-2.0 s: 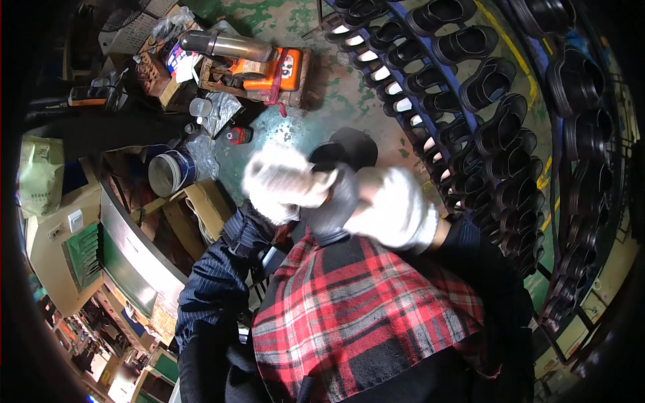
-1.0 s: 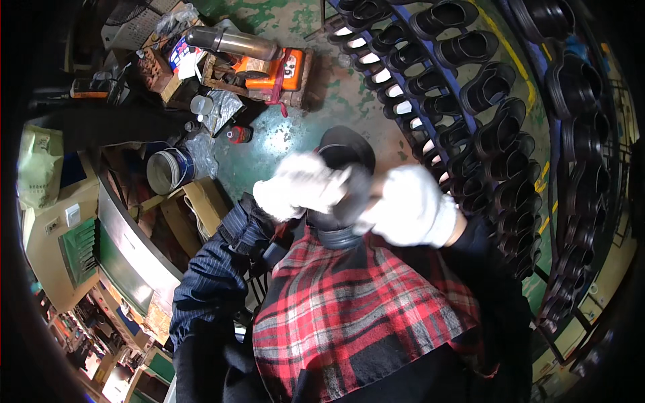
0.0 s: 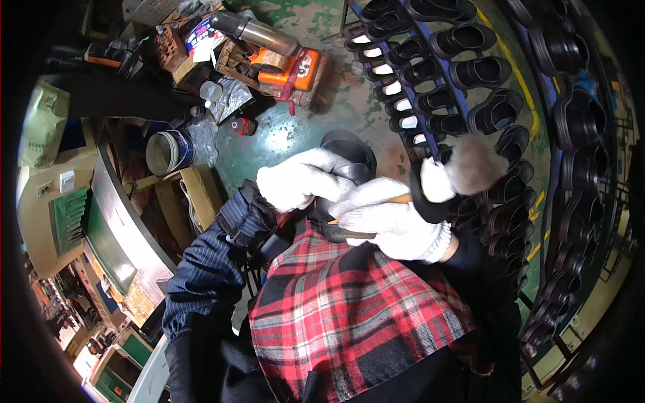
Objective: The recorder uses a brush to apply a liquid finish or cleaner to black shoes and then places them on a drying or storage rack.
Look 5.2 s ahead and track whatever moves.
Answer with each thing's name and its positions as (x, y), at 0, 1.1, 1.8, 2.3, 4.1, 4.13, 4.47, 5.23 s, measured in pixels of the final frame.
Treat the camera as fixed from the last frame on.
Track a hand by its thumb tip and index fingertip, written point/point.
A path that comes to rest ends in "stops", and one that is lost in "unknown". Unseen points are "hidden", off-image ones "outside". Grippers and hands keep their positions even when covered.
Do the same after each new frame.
black slip-on shoe: (343, 183) (427, 129) (338, 159) (317, 197) (272, 196) (273, 195) (275, 191) (276, 186)
wooden brush with white padded end: (415, 195) (381, 92) (476, 80) (419, 105) (268, 136) (270, 132) (275, 80) (282, 98)
small dark grey pad: (348, 234) hidden hidden (411, 148) hidden hidden hidden (291, 148)
left hand: (341, 188)/(358, 184) (383, 256)/(406, 191) (265, 219)/(216, 161) (270, 243)/(227, 191) (278, 251)/(218, 200) (278, 252)/(218, 201) (278, 255)/(218, 210) (268, 255)/(212, 208)
right hand: (352, 237)/(337, 224) (511, 171)/(503, 158) (447, 114)/(445, 101) (414, 136)/(398, 124) (292, 186)/(306, 167) (293, 185)/(307, 167) (294, 137)/(307, 123) (297, 146)/(302, 138)

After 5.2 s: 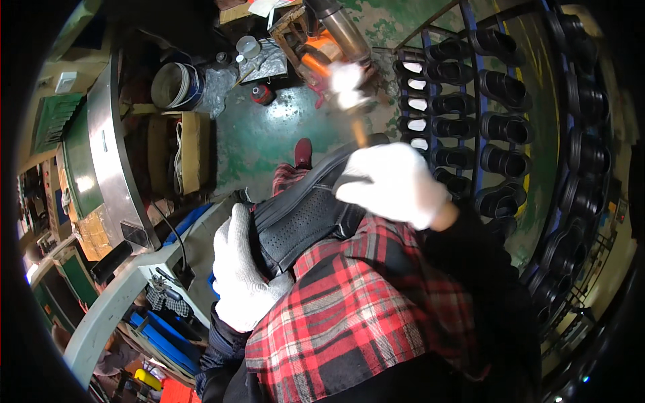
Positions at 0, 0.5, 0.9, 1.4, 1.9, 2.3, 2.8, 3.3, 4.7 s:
black slip-on shoe: (312, 210) (314, 196) (312, 188) (302, 190) (301, 204) (302, 202) (306, 203) (309, 201) (298, 188)
wooden brush with white padded end: (359, 131) (352, 107) (358, 111) (389, 98) (370, 138) (367, 139) (394, 133) (388, 132) (379, 115)
small dark grey pad: (346, 185) (349, 163) (352, 162) (370, 161) (351, 197) (353, 199) (377, 189) (374, 191) (373, 171)
left hand: (279, 269)/(238, 207) (258, 236)/(239, 169) (295, 250)/(299, 219) (316, 231)/(340, 215) (335, 243)/(349, 220) (338, 239)/(348, 216) (338, 236)/(349, 209) (342, 229)/(351, 205) (235, 222)/(207, 138)
right hand: (354, 188)/(359, 180) (338, 151)/(351, 146) (336, 149)/(355, 150) (355, 138)/(363, 145) (352, 202)/(372, 192) (355, 207)/(369, 195) (370, 201)/(385, 191) (371, 202)/(384, 191) (374, 166)/(355, 152)

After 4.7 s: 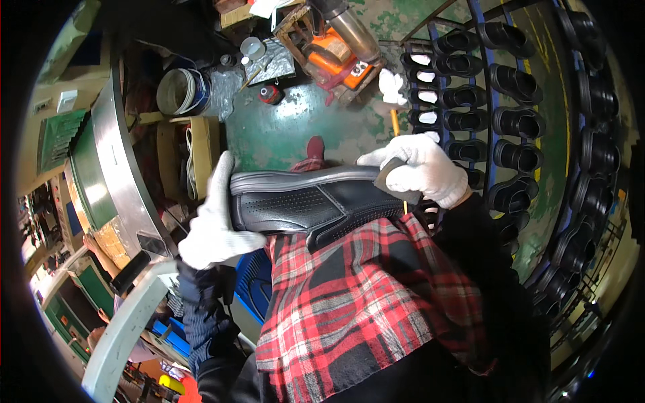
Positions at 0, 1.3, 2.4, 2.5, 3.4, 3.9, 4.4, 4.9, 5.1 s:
black slip-on shoe: (317, 203) (361, 102) (373, 114) (370, 117) (374, 200) (374, 230) (381, 242) (411, 246) (415, 248)
wooden brush with white padded end: (395, 124) (400, 56) hidden hidden (450, 132) (441, 205) (465, 216) (498, 206) (501, 204)
small dark grey pad: (391, 181) (394, 69) (394, 68) (392, 71) (438, 151) (383, 241) (409, 248) (476, 215) (471, 217)
left hand: (257, 237)/(221, 155) (348, 124)/(311, 103) (336, 120)/(369, 133) (331, 124)/(366, 138) (336, 240)/(357, 211) (347, 269)/(378, 239) (366, 272)/(392, 239) (379, 292)/(405, 267) (398, 255)/(404, 228)
right hand: (392, 177)/(372, 162) (393, 63)/(391, 62) (391, 58)/(388, 61) (390, 62)/(386, 65) (449, 140)/(443, 135) (386, 252)/(391, 248) (407, 254)/(420, 250) (485, 201)/(477, 194) (479, 208)/(477, 196)

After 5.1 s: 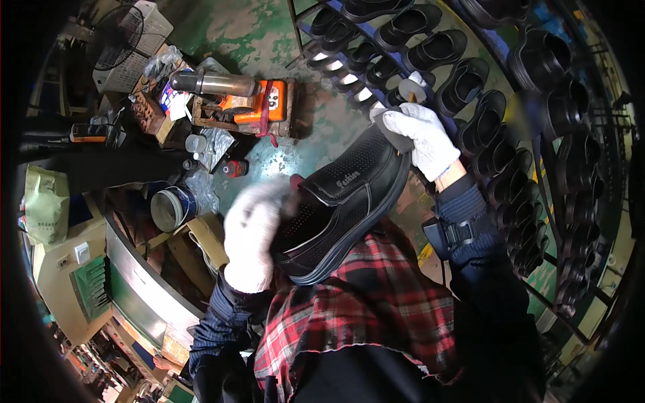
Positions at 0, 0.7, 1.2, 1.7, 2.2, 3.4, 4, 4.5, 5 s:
black slip-on shoe: (345, 199) (342, 193) (313, 159) hidden hidden hidden hidden hidden hidden
wooden brush with white padded end: (411, 97) (412, 45) (456, 73) (474, 202) (475, 256) (618, 276) (430, 92) (333, 122) (332, 103)
small dark grey pad: (394, 133) (397, 97) (409, 107) (432, 217) (440, 255) hidden (403, 124) (341, 166) (332, 140)
black slip-on shoe: hidden hidden hidden hidden hidden hidden (328, 194) (302, 240) (293, 233)
left hand: (272, 208)/(285, 186) (312, 301)/(273, 218) (446, 140)/(446, 91) unknown
right hand: (392, 119)/(382, 111) (390, 80)/(373, 78) (406, 121)/(398, 107) (426, 221)/(423, 213) (440, 255)/(441, 264) (572, 351)/(581, 350) (408, 111)/(399, 104) (325, 156)/(337, 158) (321, 130)/(317, 129)

